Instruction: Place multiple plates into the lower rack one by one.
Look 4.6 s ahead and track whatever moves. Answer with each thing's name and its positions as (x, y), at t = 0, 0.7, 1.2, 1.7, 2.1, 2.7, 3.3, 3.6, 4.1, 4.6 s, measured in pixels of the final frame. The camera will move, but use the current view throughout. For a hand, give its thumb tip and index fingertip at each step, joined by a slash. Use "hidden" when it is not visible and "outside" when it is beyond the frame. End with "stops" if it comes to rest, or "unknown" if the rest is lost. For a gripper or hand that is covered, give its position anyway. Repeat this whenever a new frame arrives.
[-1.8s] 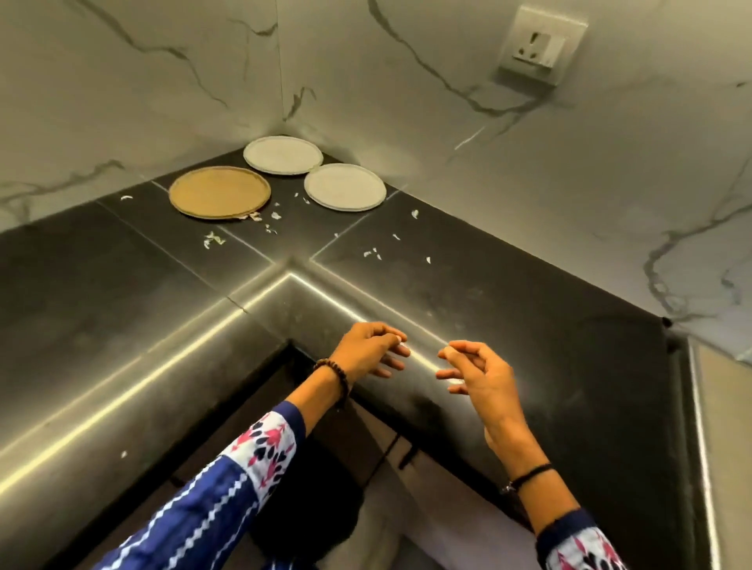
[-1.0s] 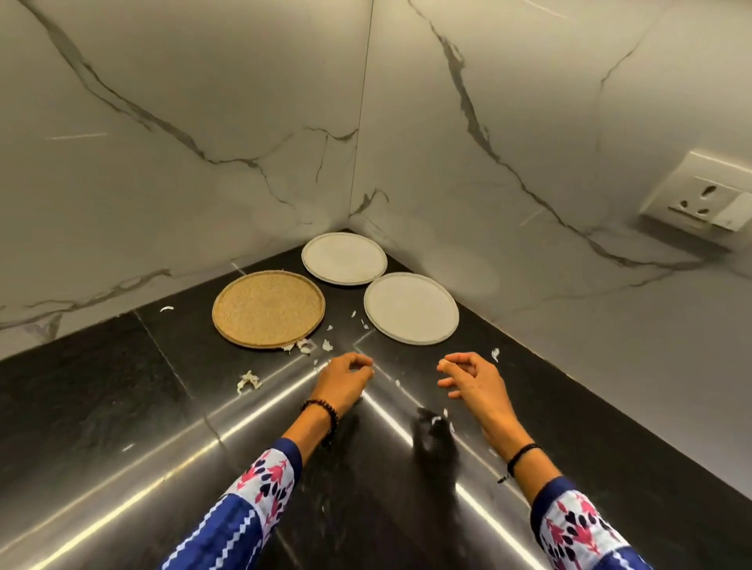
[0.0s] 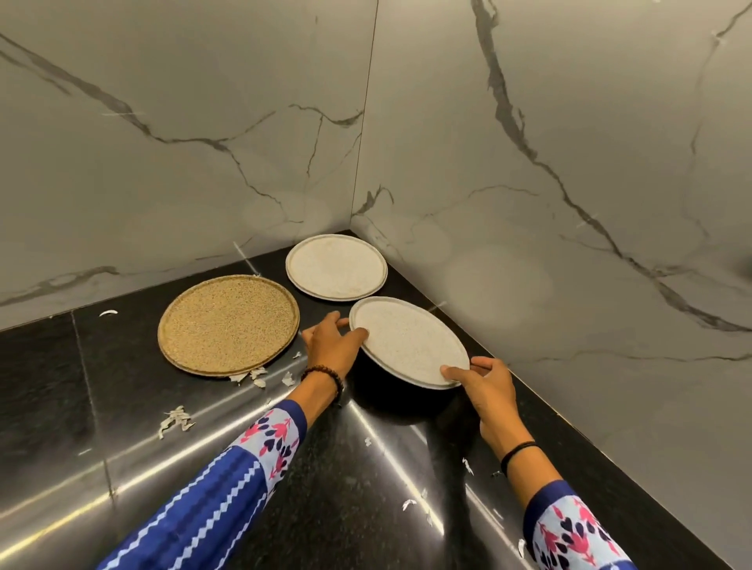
white speckled plate: (409, 342) outside outside hidden hidden hidden hidden hidden hidden hidden
left hand: (365, 333)/(344, 318) (267, 530)/(262, 503) outside unknown
right hand: (443, 369)/(469, 361) outside outside unknown

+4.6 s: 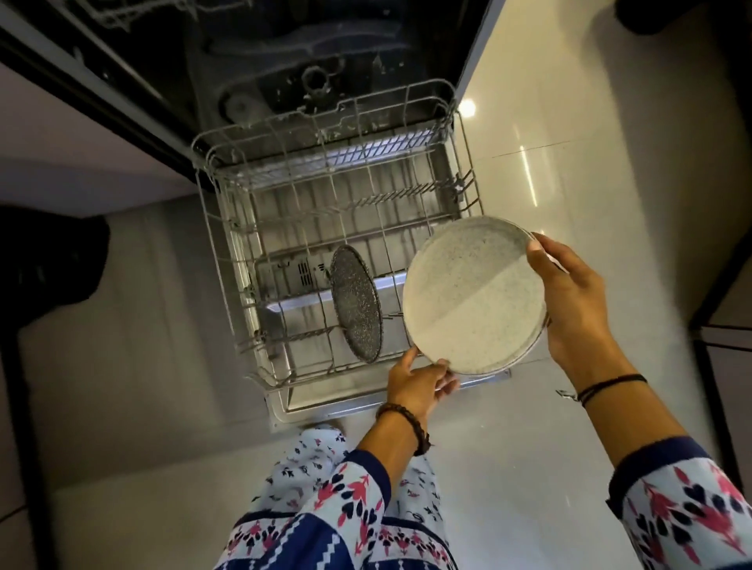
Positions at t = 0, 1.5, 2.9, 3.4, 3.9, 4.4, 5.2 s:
white speckled plate: (476, 296) (388, 291) hidden hidden hidden hidden hidden
left hand: (447, 372)/(434, 347) (397, 342)/(404, 344) unknown
right hand: (533, 242)/(530, 234) (397, 277)/(408, 254) unknown

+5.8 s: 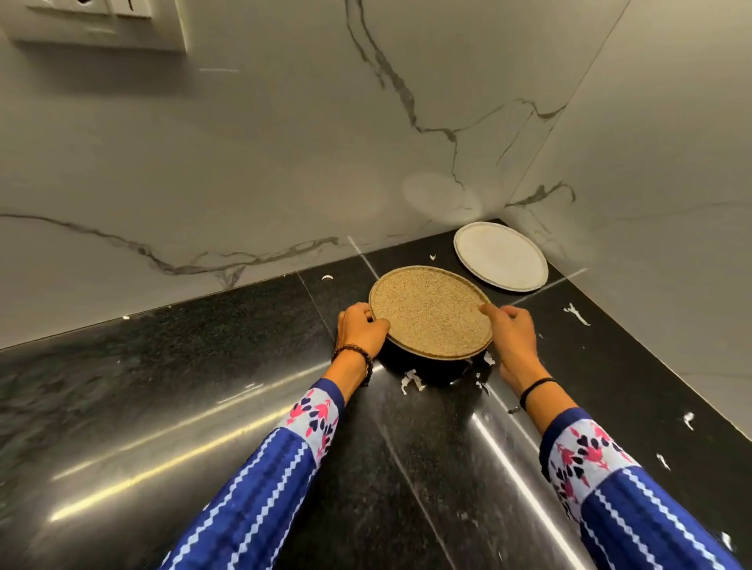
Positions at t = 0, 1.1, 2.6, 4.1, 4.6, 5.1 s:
tan speckled plate: (431, 311) outside hidden hidden hidden hidden
left hand: (384, 328)/(381, 325) outside unknown
right hand: (478, 303)/(492, 309) outside unknown

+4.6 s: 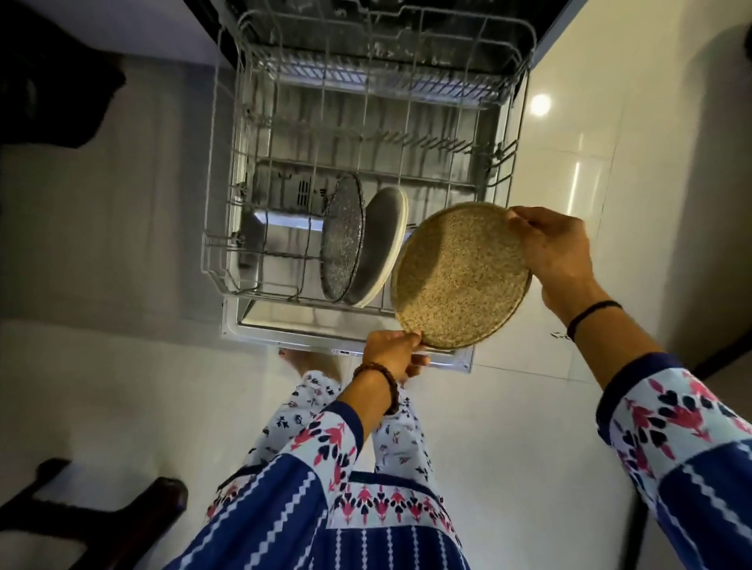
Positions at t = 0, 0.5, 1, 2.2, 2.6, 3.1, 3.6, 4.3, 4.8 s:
tan speckled plate: (462, 276) (441, 263) (421, 248) (295, 431) (295, 431) hidden hidden hidden hidden
left hand: (417, 336)/(424, 344) (406, 327)/(412, 332) (406, 315)/(408, 318) outside/(29, 283) unknown
right hand: (512, 212)/(509, 209) (476, 203)/(474, 196) (441, 196)/(441, 189) outside unknown

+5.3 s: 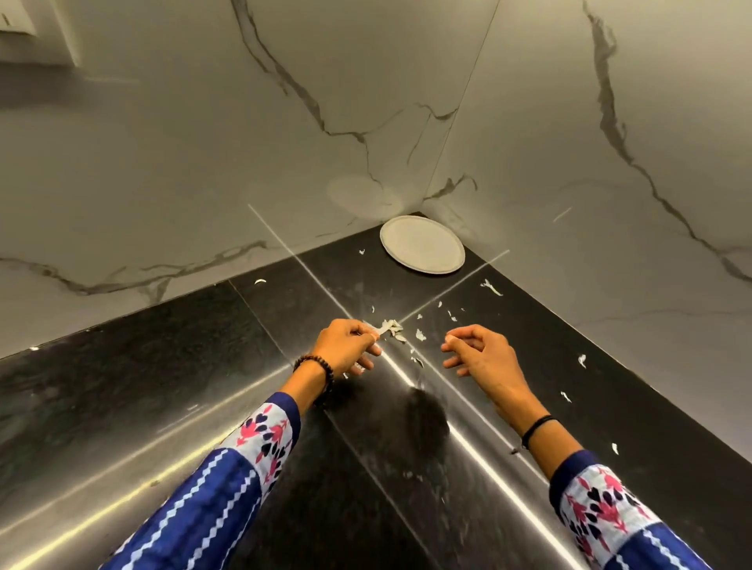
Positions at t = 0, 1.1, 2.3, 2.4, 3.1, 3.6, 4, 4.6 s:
white speckled plate: (422, 244) (425, 244) (524, 427) (533, 452) outside outside hidden hidden
left hand: (372, 337)/(378, 340) (402, 252)/(383, 242) (471, 425)/(458, 407) (477, 448)/(465, 428) outside outside unknown
right hand: (453, 339)/(447, 337) (456, 258)/(461, 255) (597, 455)/(587, 459) (610, 481)/(600, 484) outside outside unknown

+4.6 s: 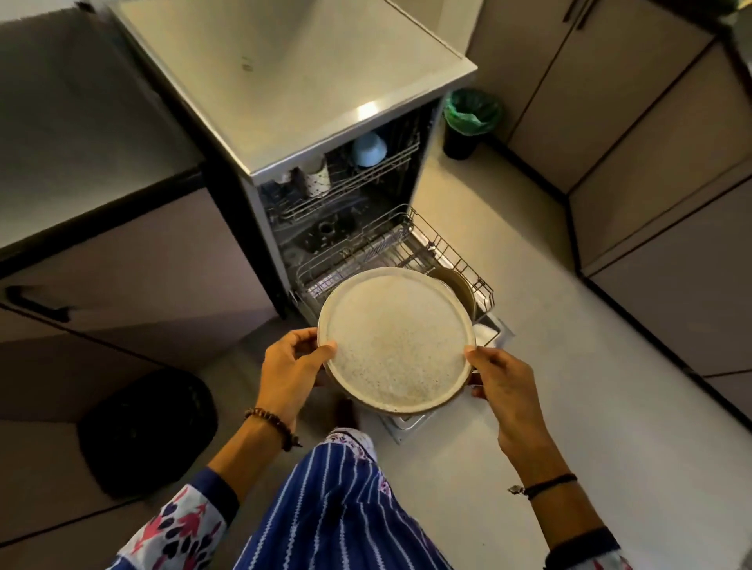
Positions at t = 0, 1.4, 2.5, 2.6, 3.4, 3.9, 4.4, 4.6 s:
white speckled plate: (442, 298) (442, 298) (442, 298) (442, 298) (442, 298) (442, 298) (428, 279) (413, 264)
tan speckled plate: (456, 287) (456, 287) (456, 287) (456, 287) (456, 287) (456, 287) (441, 268) (427, 253)
white speckled plate: (396, 341) (503, 245) (468, 273) (467, 276) (470, 277) (470, 277) (456, 261) (441, 247)
lower wire dishwasher rack: (394, 282) (394, 282) (394, 282) (394, 282) (394, 282) (394, 282) (389, 272) (376, 259)
left hand: (333, 341)/(324, 331) (495, 274)/(490, 278) (487, 302)/(490, 301) (485, 302)/(488, 302) (467, 331)/(468, 332) (444, 344)/(447, 341) (427, 316)/(427, 315) (410, 301)/(410, 301)
right hand: (469, 348)/(466, 351) (517, 220)/(513, 221) (460, 253)/(457, 253) (461, 258)/(458, 257) (486, 309)/(488, 308) (463, 333)/(457, 335) (442, 311)/(437, 312) (426, 293)/(422, 297)

